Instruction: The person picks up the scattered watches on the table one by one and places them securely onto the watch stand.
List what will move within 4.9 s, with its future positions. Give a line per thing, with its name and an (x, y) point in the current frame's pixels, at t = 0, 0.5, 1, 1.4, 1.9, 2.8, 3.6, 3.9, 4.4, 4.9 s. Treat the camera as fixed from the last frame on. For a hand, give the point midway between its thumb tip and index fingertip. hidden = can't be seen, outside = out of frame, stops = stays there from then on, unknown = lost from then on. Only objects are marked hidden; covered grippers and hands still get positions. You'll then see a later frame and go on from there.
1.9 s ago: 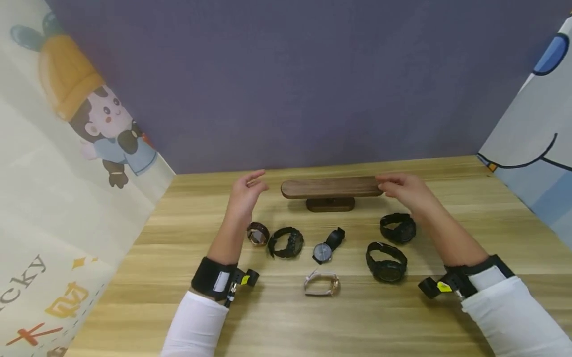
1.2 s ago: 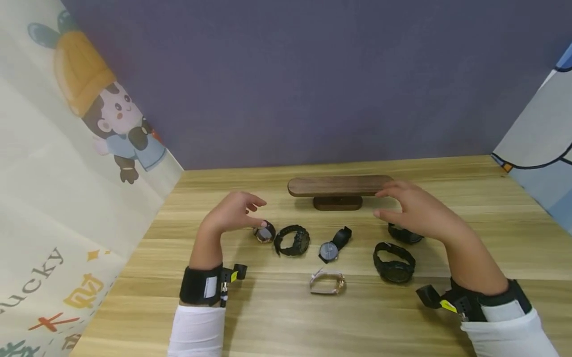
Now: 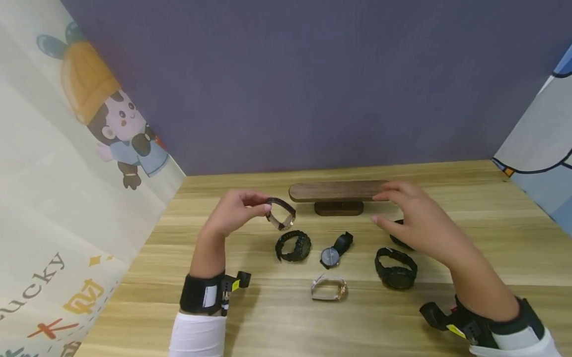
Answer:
white-faced watch with dark brown strap: (281, 213) (311, 205) (337, 216) (348, 216) (346, 230) (350, 226) (345, 232) (343, 228) (298, 200) (278, 193)
left hand: (272, 206) (298, 201) (320, 213) (330, 218) (337, 238) (347, 247) (347, 233) (342, 230) (300, 204) (281, 195)
right hand: (376, 210) (355, 219) (347, 221) (357, 220) (355, 227) (352, 227) (347, 233) (350, 228) (384, 196) (396, 190)

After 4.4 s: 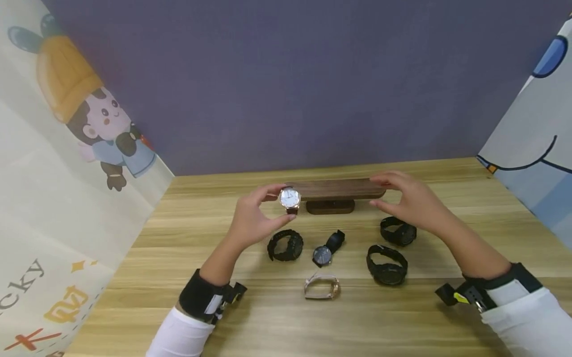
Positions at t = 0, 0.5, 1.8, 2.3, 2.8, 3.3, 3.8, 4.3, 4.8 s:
white-faced watch with dark brown strap: (290, 199) (269, 193) (285, 193) (288, 192) (298, 191) (316, 189) (323, 189) stops
left hand: (292, 203) (272, 194) (288, 195) (292, 195) (303, 193) (321, 192) (327, 193) (326, 192) (316, 190)
right hand: (375, 194) (386, 188) (382, 187) stops

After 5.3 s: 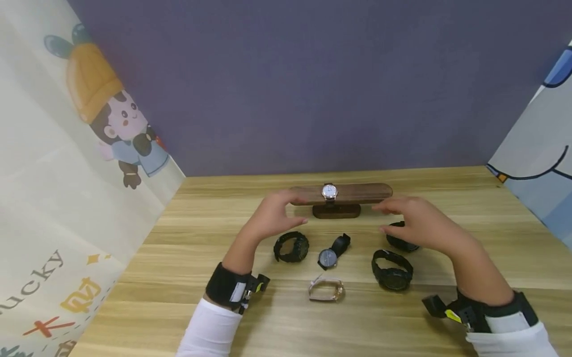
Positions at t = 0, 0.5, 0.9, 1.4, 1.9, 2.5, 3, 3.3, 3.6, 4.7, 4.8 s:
chunky black sports watch: (291, 248) (291, 248) (294, 247) (302, 240) (325, 246) (333, 236) (337, 230) (330, 230) (325, 249) (347, 236) (355, 228)
left hand: (310, 212) (306, 236) (303, 248) (309, 240) (326, 236) (330, 230) (321, 213) (319, 213) (326, 225) (326, 221) (321, 217)
right hand: (381, 221) (375, 229) (376, 231) (374, 233) (337, 246) (349, 239) (349, 241) (348, 241) (340, 252) (356, 241) (364, 231)

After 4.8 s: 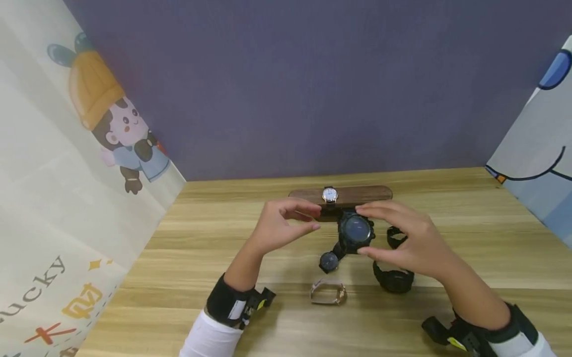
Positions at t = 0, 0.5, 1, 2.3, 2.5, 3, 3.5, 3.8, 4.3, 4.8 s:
chunky black sports watch: (356, 231) (387, 210) (403, 198) (384, 195) (381, 194) (367, 195) (353, 194) stops
left hand: (322, 220) (306, 201) stops
right hand: (365, 234) (393, 211) (409, 199) (390, 194) (386, 195) (373, 196) (357, 197) (354, 197) (354, 197) (362, 190)

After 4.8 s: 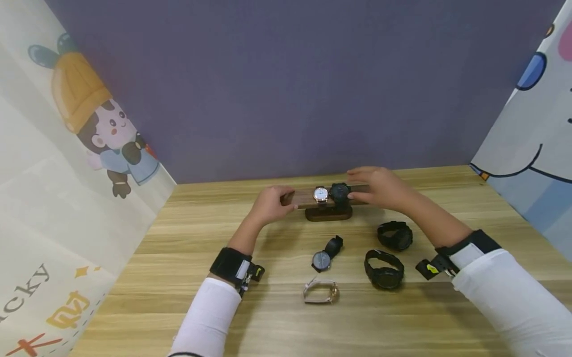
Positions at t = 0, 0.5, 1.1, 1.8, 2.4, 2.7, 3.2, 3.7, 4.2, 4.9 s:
rose-gold watch with pale strap: (321, 292) (321, 292) (321, 292) (321, 292) (324, 260) (332, 241) (336, 242) (341, 238) (339, 239) (320, 222)
left hand: (298, 199) (300, 209) (318, 250) (320, 285) (317, 258) (330, 231) (335, 227) (333, 228) (343, 238) (323, 223)
right hand: (352, 190) (363, 210) (370, 229) (369, 233) (366, 235) (361, 237) (340, 243) (344, 241) (344, 244) (358, 224)

